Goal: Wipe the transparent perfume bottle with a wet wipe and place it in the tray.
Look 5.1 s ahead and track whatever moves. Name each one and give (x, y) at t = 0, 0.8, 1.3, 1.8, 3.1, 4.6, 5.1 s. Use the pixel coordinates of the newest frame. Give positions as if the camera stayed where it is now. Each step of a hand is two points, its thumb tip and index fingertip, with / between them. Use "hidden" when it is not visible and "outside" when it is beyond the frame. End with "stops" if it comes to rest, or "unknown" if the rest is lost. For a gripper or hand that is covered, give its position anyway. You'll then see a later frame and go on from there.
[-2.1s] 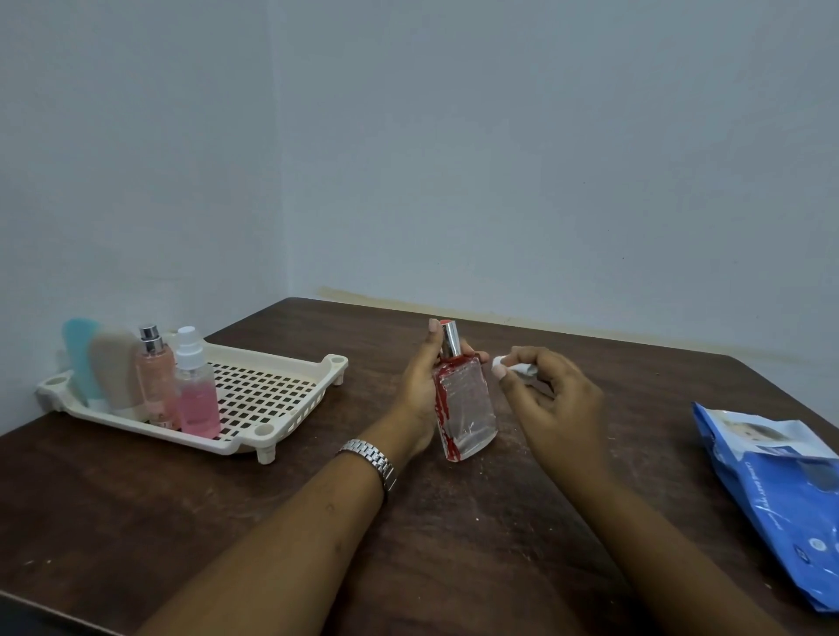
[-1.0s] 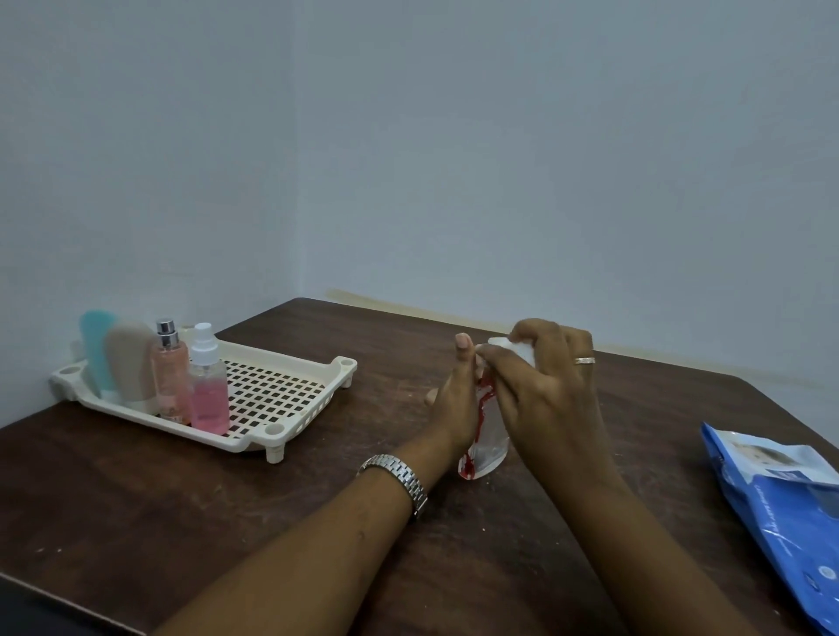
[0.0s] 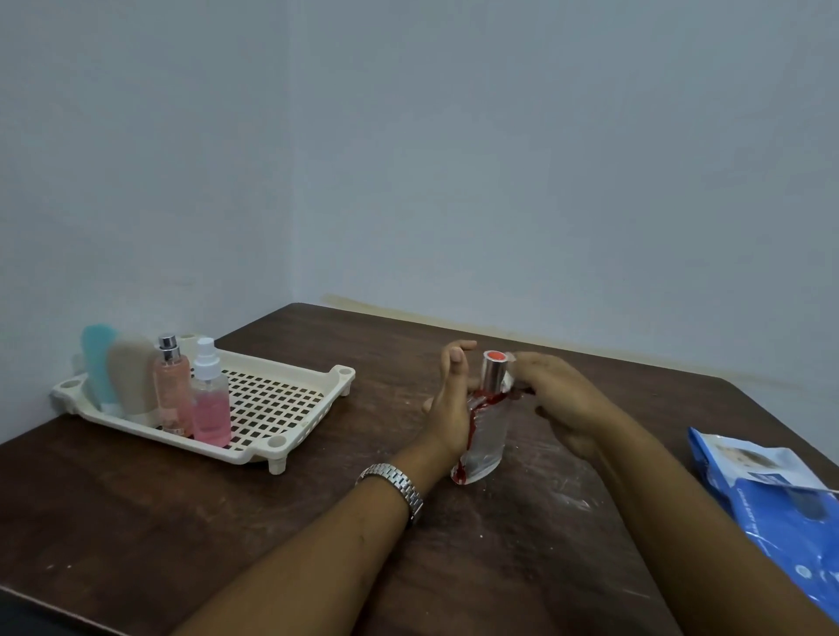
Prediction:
clear perfume bottle with red trim and silver cap: (486, 426) (488, 430) (487, 430) (487, 428) (464, 422) (459, 430) (466, 422)
crumpled white wet wipe: (509, 374) (516, 416) (535, 402) (522, 389) (476, 397) (457, 387) (489, 391)
left hand: (481, 362)/(497, 360) (492, 358)/(520, 367) (494, 357)/(517, 387) (505, 365)/(524, 382) (439, 341)/(493, 379) stops
right hand: (500, 355)/(492, 384) (514, 400)/(495, 416) (548, 392)/(531, 394) (535, 376)/(526, 375) (481, 397)/(470, 378) (470, 420)/(450, 388) (497, 407)/(480, 377)

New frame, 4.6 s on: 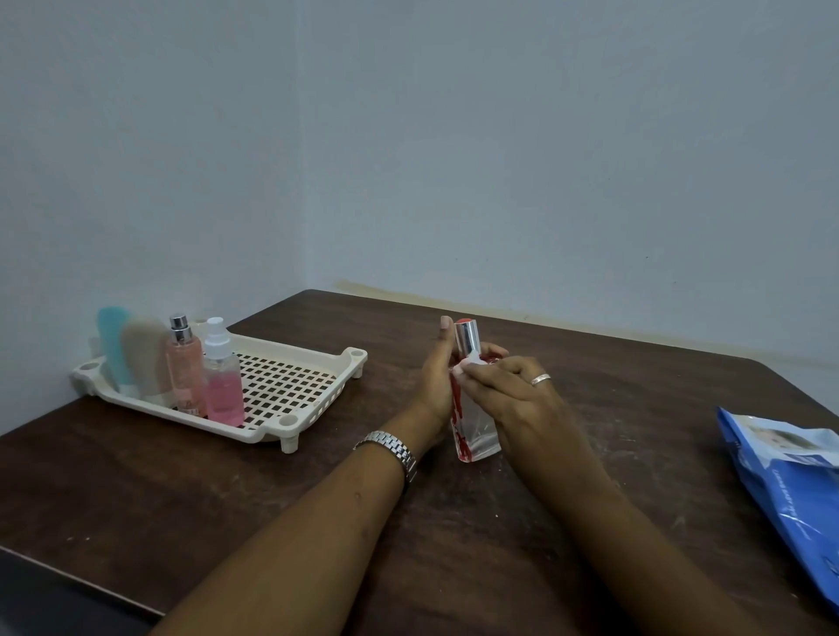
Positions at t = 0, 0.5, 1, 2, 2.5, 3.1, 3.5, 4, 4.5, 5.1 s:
crumpled white wet wipe: (471, 365) (504, 370) (505, 385) (514, 383) (493, 374) (457, 372) (462, 375) (455, 389) (455, 385) (484, 385)
left hand: (449, 316)/(506, 362) (451, 316)/(507, 360) (450, 318)/(504, 359) (453, 316)/(509, 360) (454, 315)/(507, 358) (445, 312)/(499, 359) (437, 313)/(491, 361) stops
right hand: (485, 398)/(464, 365) (513, 386)/(495, 355) (515, 377)/(497, 356) (511, 376)/(509, 364) (495, 375)/(490, 366) (462, 393)/(450, 375) (476, 398)/(455, 377) (480, 412)/(450, 401) (474, 417)/(448, 407) (491, 394)/(480, 378)

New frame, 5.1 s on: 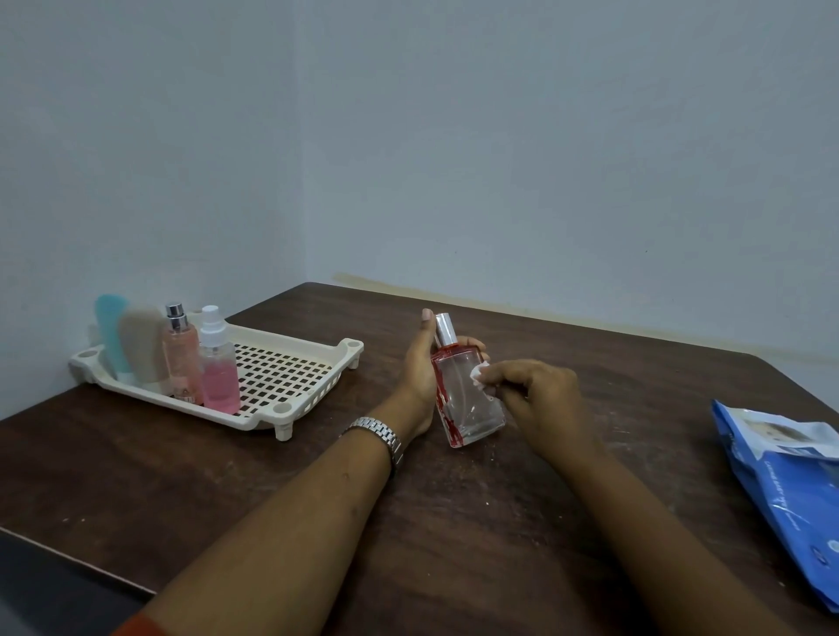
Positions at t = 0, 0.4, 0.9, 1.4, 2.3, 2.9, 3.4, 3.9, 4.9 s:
crumpled white wet wipe: (478, 376) (500, 400) (499, 393) (500, 411) (495, 414) (487, 404) (486, 393) (497, 407) (495, 412)
right hand: (485, 385)/(474, 369) (497, 402)/(495, 399) (493, 395)/(492, 388) (496, 409)/(496, 405) (489, 410)/(494, 411) (480, 400)/(476, 394) (485, 392)/(479, 386) (494, 396)/(486, 385) (489, 404)/(492, 405)

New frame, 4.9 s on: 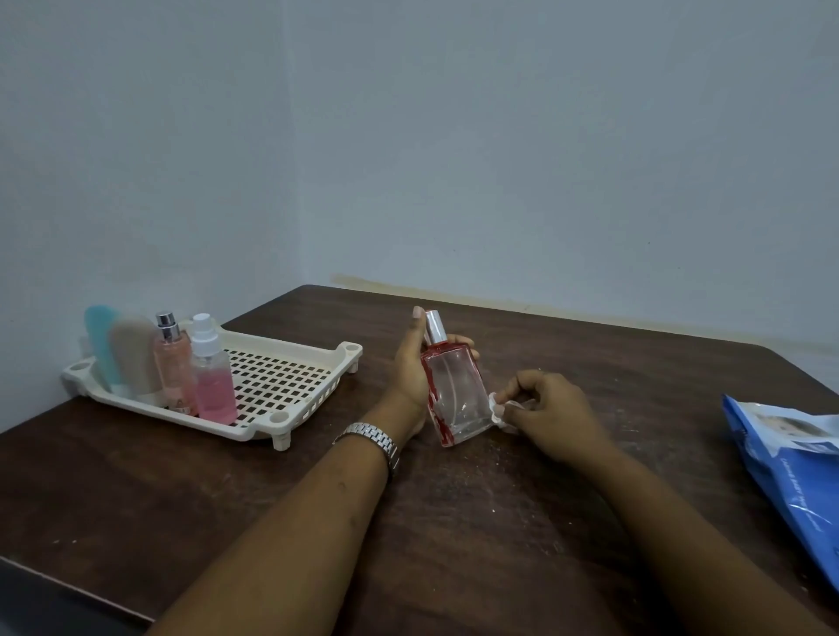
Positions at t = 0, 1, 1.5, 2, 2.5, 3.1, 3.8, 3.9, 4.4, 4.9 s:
clear perfume bottle with red trim and silver cap: (455, 387) (449, 381) (449, 382) (449, 380) (451, 380) (453, 382) (446, 381) (447, 381) (456, 371) (482, 395)
crumpled white wet wipe: (499, 412) (476, 414) (466, 422) (460, 402) (463, 418) (485, 416) (472, 431) (477, 429) (510, 391) (524, 378)
left hand: (423, 307)/(475, 351) (412, 310)/(460, 350) (412, 310)/(459, 350) (415, 309)/(460, 349) (417, 308)/(459, 348) (421, 308)/(464, 349) (395, 306)/(457, 349) (394, 307)/(457, 347) (402, 292)/(470, 330) (476, 311)/(519, 354)
right hand: (492, 404)/(495, 405) (471, 408)/(468, 407) (462, 417)/(456, 412) (462, 402)/(450, 395) (467, 414)/(450, 406) (475, 410)/(474, 408) (466, 431)/(476, 391) (470, 426)/(482, 385) (505, 384)/(501, 373) (518, 366)/(517, 360)

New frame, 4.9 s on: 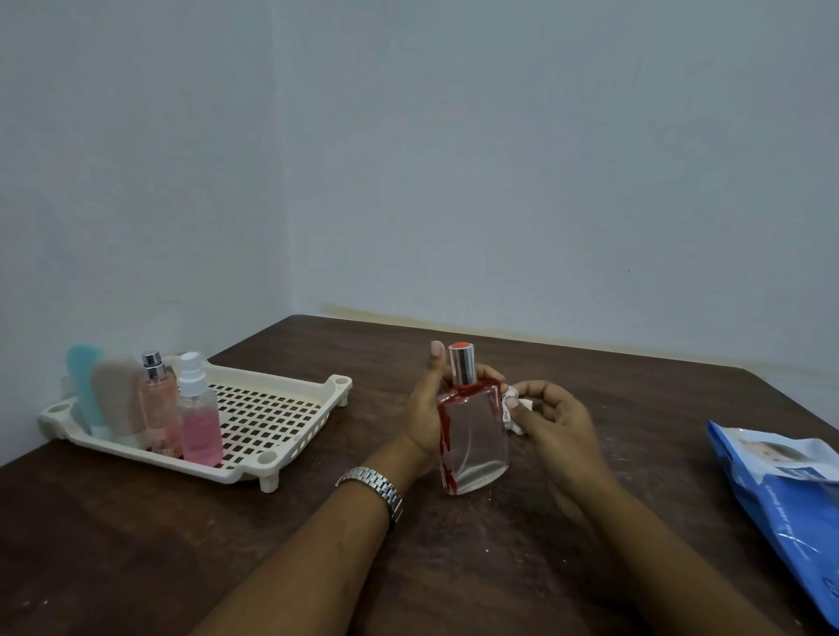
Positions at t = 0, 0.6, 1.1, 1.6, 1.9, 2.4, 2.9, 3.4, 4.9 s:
clear perfume bottle with red trim and silver cap: (471, 430) (475, 432) (463, 427) (467, 427) (465, 423) (462, 422) (456, 433) (458, 427) (449, 421)
crumpled white wet wipe: (513, 410) (516, 418) (510, 455) (503, 421) (510, 452) (484, 416) (454, 410) (475, 421) (497, 453)
left hand: (463, 348)/(507, 387) (469, 352)/(509, 381) (453, 350)/(494, 387) (465, 352)/(493, 385) (450, 348)/(481, 380) (445, 343)/(479, 381) (450, 343)/(481, 381) (428, 343)/(475, 386) (414, 341)/(463, 382)
right hand: (506, 399)/(505, 393) (511, 401)/(503, 398) (499, 440)/(494, 444) (499, 406)/(498, 402) (502, 438)/(505, 427) (477, 404)/(472, 389) (458, 415)/(448, 403) (473, 414)/(468, 410) (488, 436)/(489, 438)

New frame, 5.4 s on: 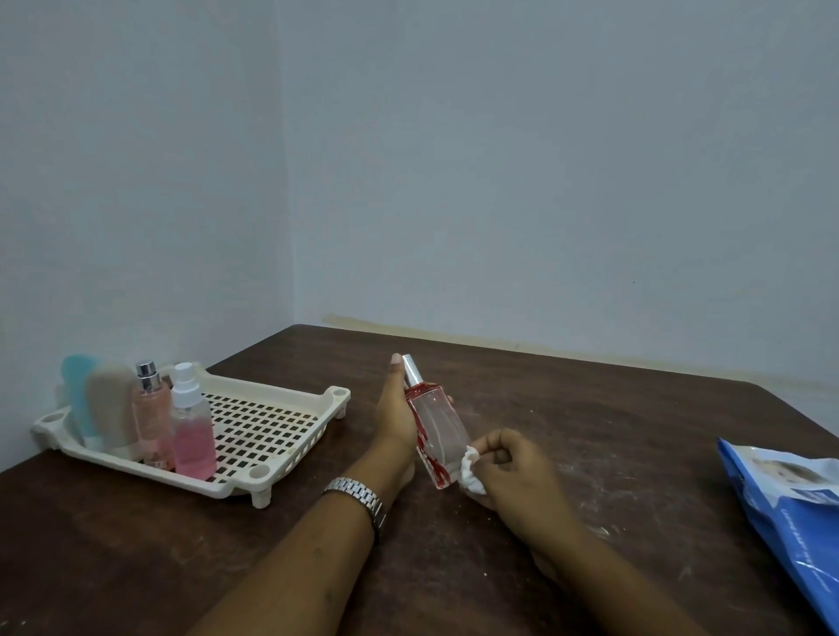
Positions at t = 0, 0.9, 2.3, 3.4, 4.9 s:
clear perfume bottle with red trim and silver cap: (437, 429) (434, 424) (453, 422) (480, 449) (480, 447)
crumpled white wet wipe: (471, 472) (477, 470) (505, 437) (510, 397) (511, 407)
left hand: (402, 355)/(444, 392) (391, 357)/(432, 392) (413, 345)/(439, 352) (503, 391)/(516, 382) (460, 361)/(512, 392)
right hand: (468, 453)/(465, 451) (474, 455)/(475, 455) (502, 420)/(498, 417) (509, 383)/(514, 365) (509, 394)/(503, 385)

